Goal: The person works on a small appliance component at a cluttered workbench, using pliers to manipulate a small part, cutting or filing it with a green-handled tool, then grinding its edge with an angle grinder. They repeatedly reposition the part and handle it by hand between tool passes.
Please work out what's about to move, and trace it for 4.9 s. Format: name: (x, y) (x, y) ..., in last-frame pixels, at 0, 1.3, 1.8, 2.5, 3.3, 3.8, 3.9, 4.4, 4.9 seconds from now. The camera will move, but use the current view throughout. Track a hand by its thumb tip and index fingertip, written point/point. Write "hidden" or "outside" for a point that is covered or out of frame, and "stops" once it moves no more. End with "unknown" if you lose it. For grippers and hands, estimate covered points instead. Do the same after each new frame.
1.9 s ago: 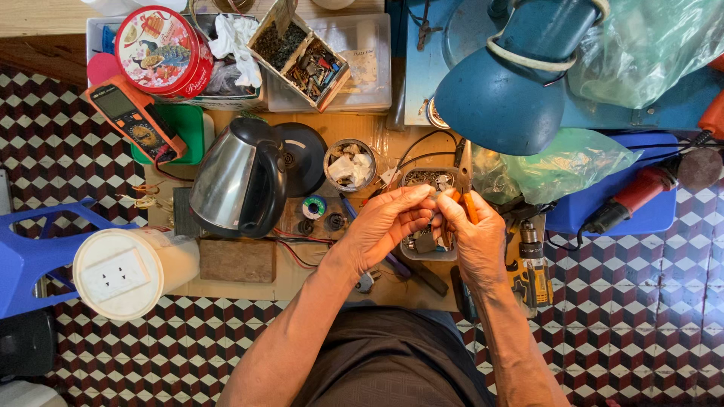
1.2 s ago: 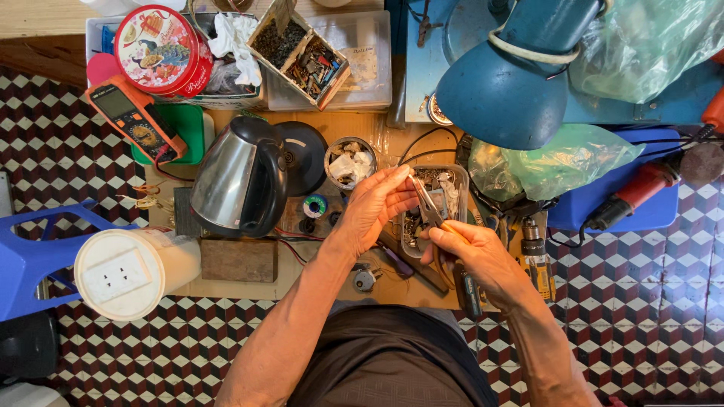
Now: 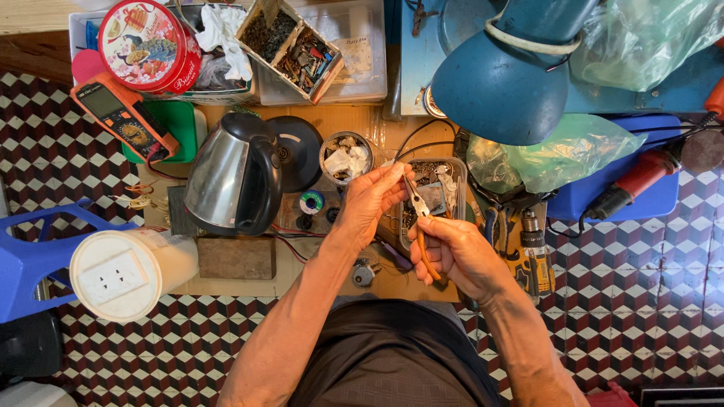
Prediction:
orange-handled needle-nose pliers: (423, 222) (443, 215) (442, 185) (441, 182) (448, 212) (438, 219) stops
right hand: (427, 219)/(416, 236) (447, 220)/(425, 228) (429, 190)/(420, 190) (426, 191)/(418, 189) (444, 217)/(427, 217) (437, 225)/(420, 224) stops

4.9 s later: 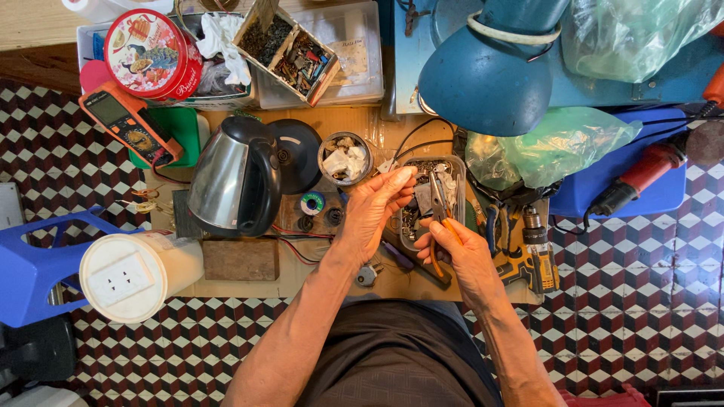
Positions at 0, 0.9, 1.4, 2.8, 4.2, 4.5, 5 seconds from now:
orange-handled needle-nose pliers: (439, 218) (430, 220) (428, 220) (469, 230) (462, 234) stops
small metal contact piece: (414, 171) (412, 173) (408, 173) (463, 212) (454, 208) stops
left hand: (401, 176)/(413, 173) (401, 175)/(408, 169) (399, 174)/(403, 165) (449, 218)/(463, 202) (437, 212)/(443, 203) stops
right hand: (436, 225)/(421, 226) (435, 225)/(413, 226) (435, 227)/(411, 230) (447, 244)/(444, 240) (443, 250)/(440, 254) stops

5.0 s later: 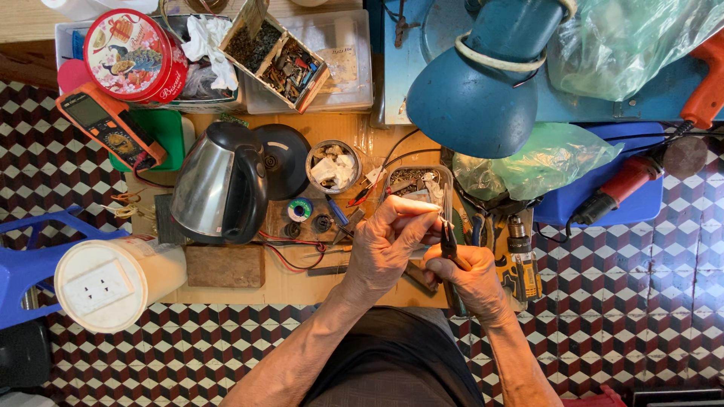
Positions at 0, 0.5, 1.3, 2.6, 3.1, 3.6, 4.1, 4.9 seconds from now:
orange-handled needle-nose pliers: (449, 243) (451, 243) (424, 235) (417, 235) stops
small metal contact piece: (441, 218) (443, 220) (418, 190) (422, 197) stops
left hand: (425, 222)/(432, 214) (426, 222)/(434, 212) (406, 201)/(412, 184) (404, 207)/(412, 193) (403, 206)/(412, 194) (405, 208)/(413, 196) (405, 206)/(413, 196) (407, 207)/(410, 202)
right hand: (431, 261)/(426, 264) (433, 260)/(427, 262) (416, 246)/(417, 256) (436, 202)/(427, 195) stops

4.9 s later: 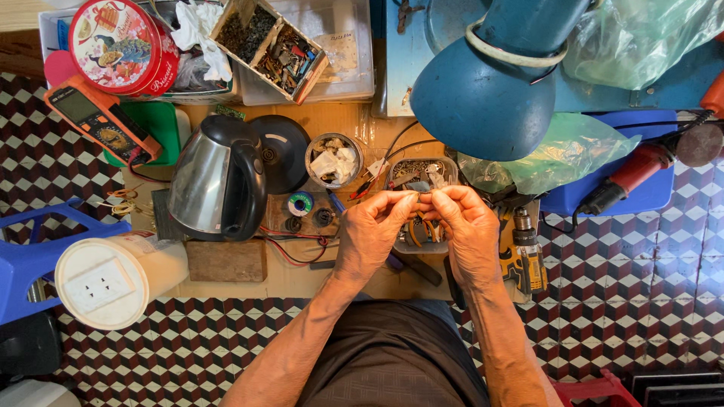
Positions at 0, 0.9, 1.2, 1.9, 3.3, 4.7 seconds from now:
small metal contact piece: (424, 194) (425, 200) (427, 199) (415, 206) (432, 203) (425, 186)
round black kettle connector: (324, 217) (324, 217) (324, 217) (324, 217) (420, 197) (415, 178)
left hand: (411, 201)/(414, 195) (412, 205)/(416, 202) (413, 203)/(417, 199) (406, 243)/(392, 209) (424, 217)/(424, 178) (413, 182)/(418, 160)
right hand: (439, 195)/(434, 194) (441, 199)/(434, 201) (445, 197)/(434, 198) (438, 207)/(434, 205) (445, 205)/(438, 214) (434, 190)/(429, 190)

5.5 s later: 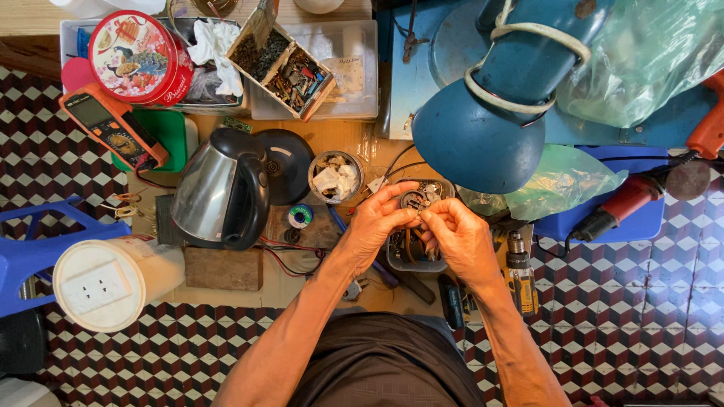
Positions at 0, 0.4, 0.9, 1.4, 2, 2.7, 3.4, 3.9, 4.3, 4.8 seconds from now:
left hand: (411, 211)/(416, 187) (406, 209)/(410, 183) (415, 217)/(417, 181) (410, 210)/(418, 179) (406, 204)/(415, 182) (412, 213)/(414, 180) (413, 211)/(409, 178) (411, 213)/(413, 178) (413, 212)/(412, 180) (412, 210)/(408, 173)

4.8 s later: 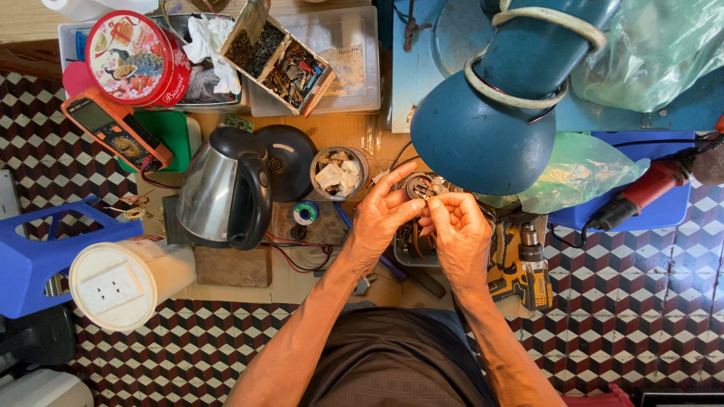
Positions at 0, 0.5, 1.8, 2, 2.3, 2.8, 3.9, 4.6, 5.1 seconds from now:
round black kettle connector: (420, 187) (417, 189) (282, 239) (300, 226) (337, 204) (369, 211) (403, 180) stops
green-handled utility knife: hidden hidden (473, 230) (473, 230) (473, 230) (473, 230) (489, 196) (482, 192) (475, 192)
left hand: (419, 204)/(414, 165) (414, 205)/(414, 172) (262, 244)/(280, 225) (281, 228)/(303, 217) (314, 212)/(336, 199) (347, 216)/(371, 194) (385, 177)/(403, 161) (383, 180)/(403, 159) (386, 186)/(401, 161)
right hand: (434, 201)/(433, 201) (431, 204)/(428, 203) (355, 228)/(354, 227) (402, 279)/(402, 282) (482, 298)/(476, 295) (459, 235)/(477, 218) (472, 183)/(469, 176) (463, 182)/(461, 181) (460, 181)/(457, 181)

